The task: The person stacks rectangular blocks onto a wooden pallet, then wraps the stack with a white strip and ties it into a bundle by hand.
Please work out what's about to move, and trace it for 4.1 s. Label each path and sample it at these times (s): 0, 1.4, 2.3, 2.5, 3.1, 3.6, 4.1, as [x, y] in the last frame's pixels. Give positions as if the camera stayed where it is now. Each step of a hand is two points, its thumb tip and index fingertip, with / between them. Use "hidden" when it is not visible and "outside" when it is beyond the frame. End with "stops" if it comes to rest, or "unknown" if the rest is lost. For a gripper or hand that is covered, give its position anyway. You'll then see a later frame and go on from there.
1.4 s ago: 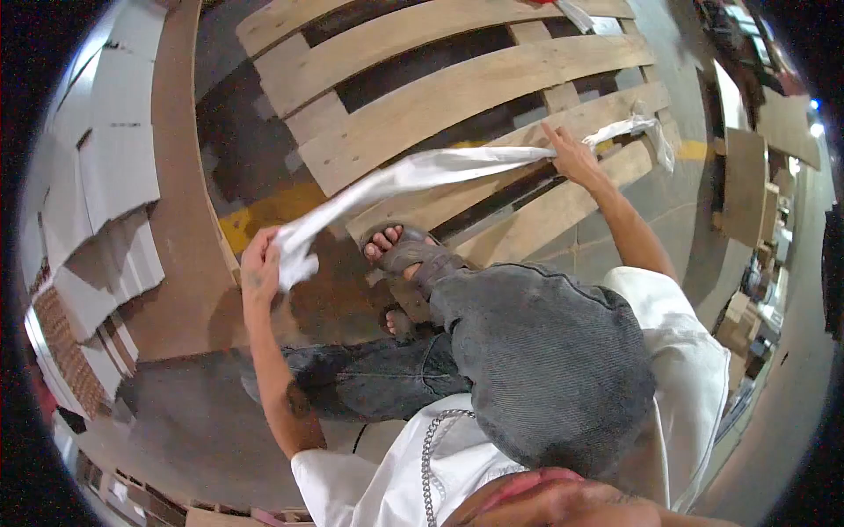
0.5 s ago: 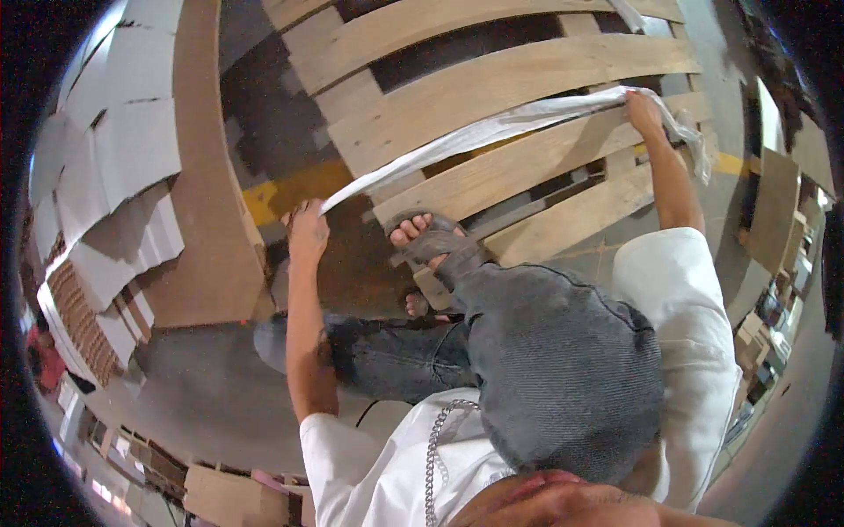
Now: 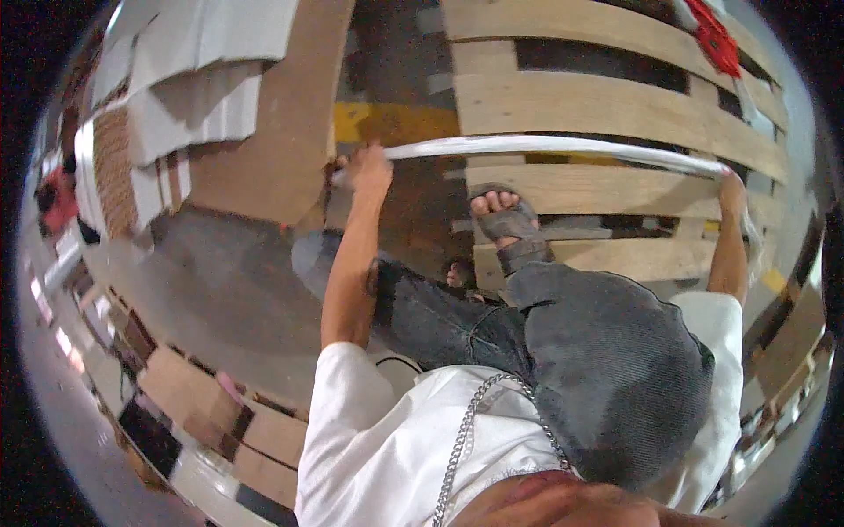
long white strip: [567, 145] [531, 152] stops
stack of white rectangular blocks: [215, 105] [215, 105] [215, 105] [215, 105] [223, 108] [228, 98] [231, 115]
left hand: [407, 152]/[406, 145] [271, 147]/[271, 149] [244, 124]/[247, 124] [251, 135]/[257, 136] [203, 133]/[215, 122] [214, 131]/[226, 120] [224, 115]/[245, 114]
right hand: [753, 195]/[755, 195] [343, 80]/[346, 71] [253, 94]/[261, 99] [264, 102]/[274, 107] [231, 110]/[244, 104] [234, 99]/[255, 85] [236, 108]/[257, 89]

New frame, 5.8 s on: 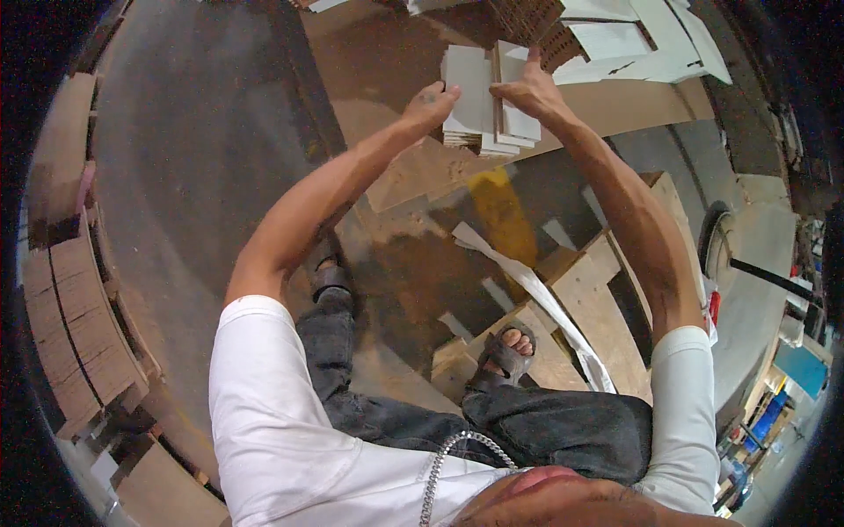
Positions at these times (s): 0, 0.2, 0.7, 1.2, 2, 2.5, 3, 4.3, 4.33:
stack of white rectangular blocks: [467, 92] [463, 94] [463, 93] [476, 98] [480, 163] [564, 198] [694, 246] [696, 235] [694, 236]
stack of white rectangular blocks: [517, 95] [507, 91] [504, 108] [512, 106] [516, 176] [593, 223] [697, 284] [706, 287] [703, 290]
left hand: [456, 84]/[448, 92] [459, 79]/[456, 87] [440, 72]/[454, 81] [465, 78]/[480, 94] [482, 164]/[482, 174] [556, 236]/[551, 180] [667, 268]/[691, 214] [675, 262]/[665, 211] [675, 262]/[664, 213]
right hand: [491, 89]/[537, 50] [484, 80]/[527, 47] [475, 73]/[509, 48] [513, 93]/[506, 103] [519, 172]/[503, 179] [575, 259]/[584, 204] [673, 285]/[690, 268] [686, 269]/[707, 295] [685, 270]/[705, 295]

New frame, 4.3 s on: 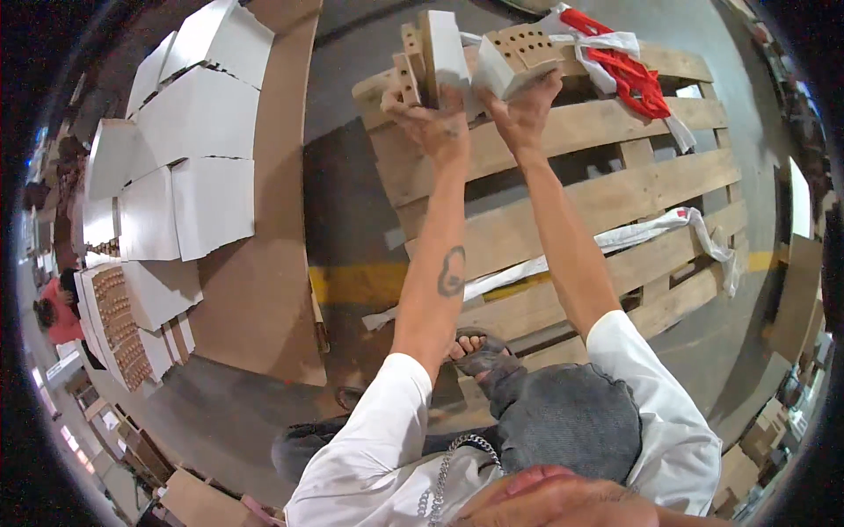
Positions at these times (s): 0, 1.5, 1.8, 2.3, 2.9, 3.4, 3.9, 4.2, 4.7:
stack of white rectangular blocks: [433, 59] [440, 69] [436, 67] [447, 66] [420, 103] [423, 105] [385, 75] [381, 47] [373, 54]
stack of white rectangular blocks: [517, 61] [535, 68] [499, 58] [495, 63] [501, 92] [505, 96] [499, 63] [503, 40] [452, 39]
left hand: [466, 95]/[397, 97] [427, 68]/[428, 71] [432, 57]/[430, 70] [462, 75]/[446, 74] [455, 130]/[384, 105] [451, 104]/[378, 89] [442, 92]/[348, 89] [440, 70]/[351, 68] [419, 83]/[347, 75]
right hand: [475, 88]/[528, 58] [535, 64]/[525, 65] [503, 59]/[497, 63] [499, 67]/[491, 69] [476, 108]/[532, 70] [483, 102]/[532, 60] [473, 95]/[553, 36] [462, 70]/[545, 27] [423, 79]/[484, 27]

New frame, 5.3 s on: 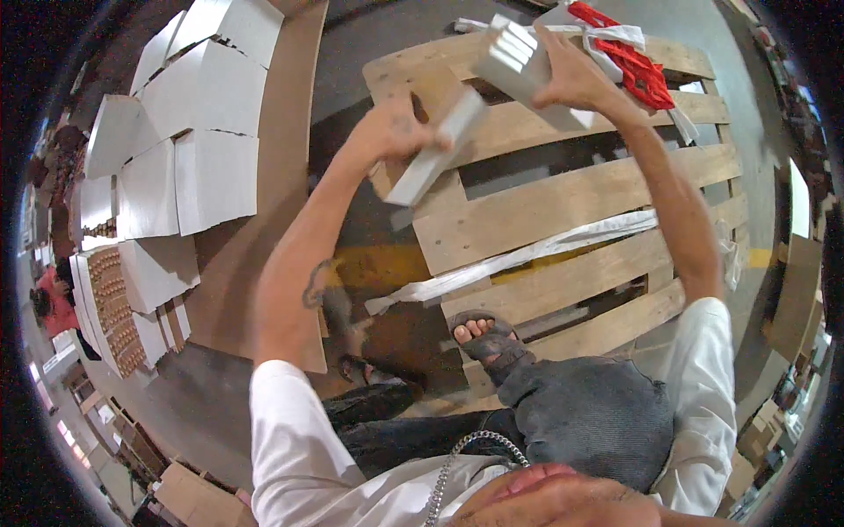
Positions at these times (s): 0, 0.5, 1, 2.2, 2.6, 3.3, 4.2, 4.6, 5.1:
stack of white rectangular blocks: [433, 138] [459, 220] [468, 217] [454, 170] [393, 38] [393, 39] [415, 37] [385, 77] [429, 110]
stack of white rectangular blocks: [527, 72] [556, 187] [538, 179] [538, 168] [518, 41] [498, 35] [481, 38] [521, 59] [529, 103]
left hand: [440, 148]/[418, 100] [456, 232]/[468, 226] [443, 222]/[479, 180] [474, 171]/[401, 159] [436, 62]/[350, 59] [446, 58]/[363, 61] [450, 67]/[374, 52] [398, 74]/[370, 60] [422, 115]/[410, 83]
right hand: [540, 95]/[537, 35] [565, 188]/[527, 195] [565, 181]/[527, 156] [510, 159]/[560, 107] [493, 42]/[576, 6] [476, 44]/[548, 10] [470, 50]/[527, 11] [538, 47]/[557, 21] [502, 101]/[498, 55]

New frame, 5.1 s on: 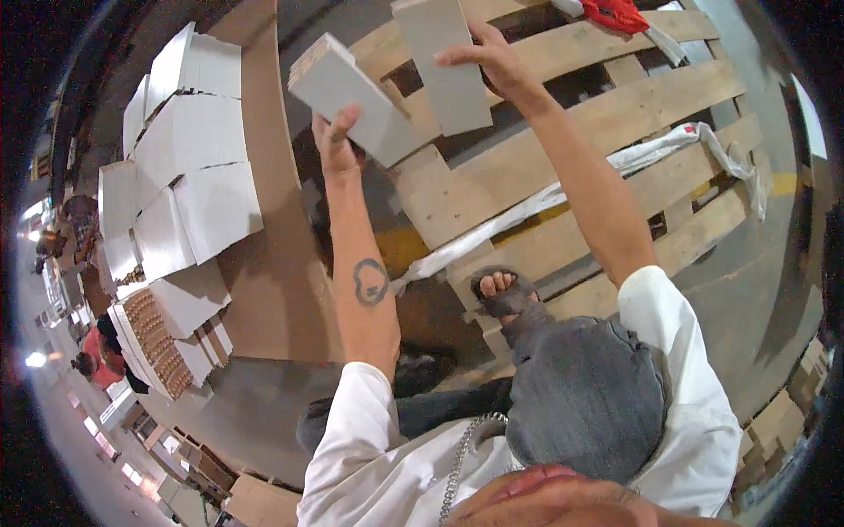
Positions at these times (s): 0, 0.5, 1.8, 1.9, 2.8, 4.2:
stack of white rectangular blocks: [353, 103] [504, 210] [539, 223] [511, 239] [443, 333] [443, 333]
stack of white rectangular blocks: [443, 63] [544, 191] [558, 217] [527, 216] [527, 216] hidden
stack of white rectangular blocks: [195, 311] [195, 311] [195, 311] [195, 311] [195, 311] [181, 325]
left hand: [363, 106]/[353, 78] [505, 189]/[488, 165] [537, 200]/[511, 198] [525, 218]/[506, 202] [213, 293]/[219, 281] [228, 307]/[230, 300]
right hand: [434, 68]/[423, 25] [549, 152]/[531, 133] [584, 171]/[580, 166] [587, 111]/[590, 92] [262, 274]/[283, 258] [244, 288]/[242, 270]

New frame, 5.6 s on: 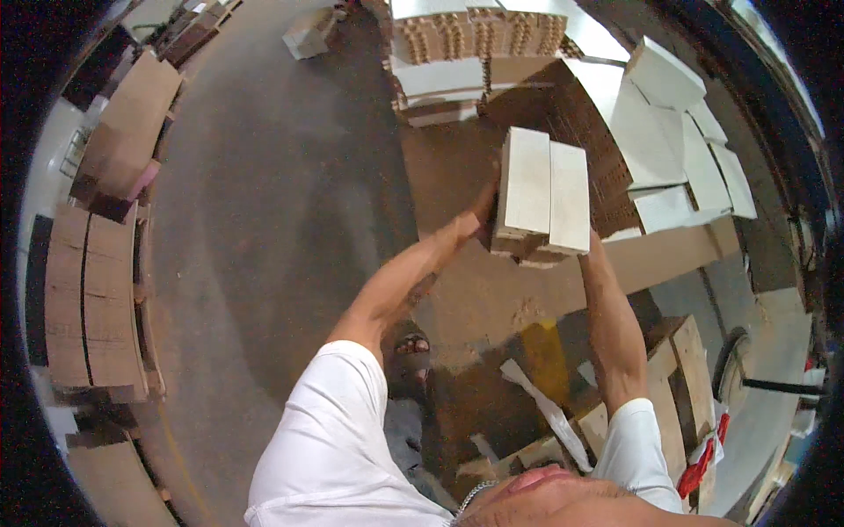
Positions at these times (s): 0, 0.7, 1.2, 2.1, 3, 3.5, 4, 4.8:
stack of white rectangular blocks: [525, 184] [528, 190] [528, 218] [530, 236] [703, 413] [740, 382] [735, 381] [702, 391]
stack of white rectangular blocks: [568, 200] [567, 195] [567, 218] [566, 229] [689, 434] [725, 415] [715, 427] [709, 439]
short pile of white blocks: [535, 258] [546, 233] stops
right hand: [556, 190]/[553, 182] [566, 192]/[554, 199] [575, 211]/[562, 219] [565, 222]/[552, 231] [687, 436]/[689, 419] [706, 407]/[728, 423] [701, 418]/[715, 434] [694, 432]/[706, 441]

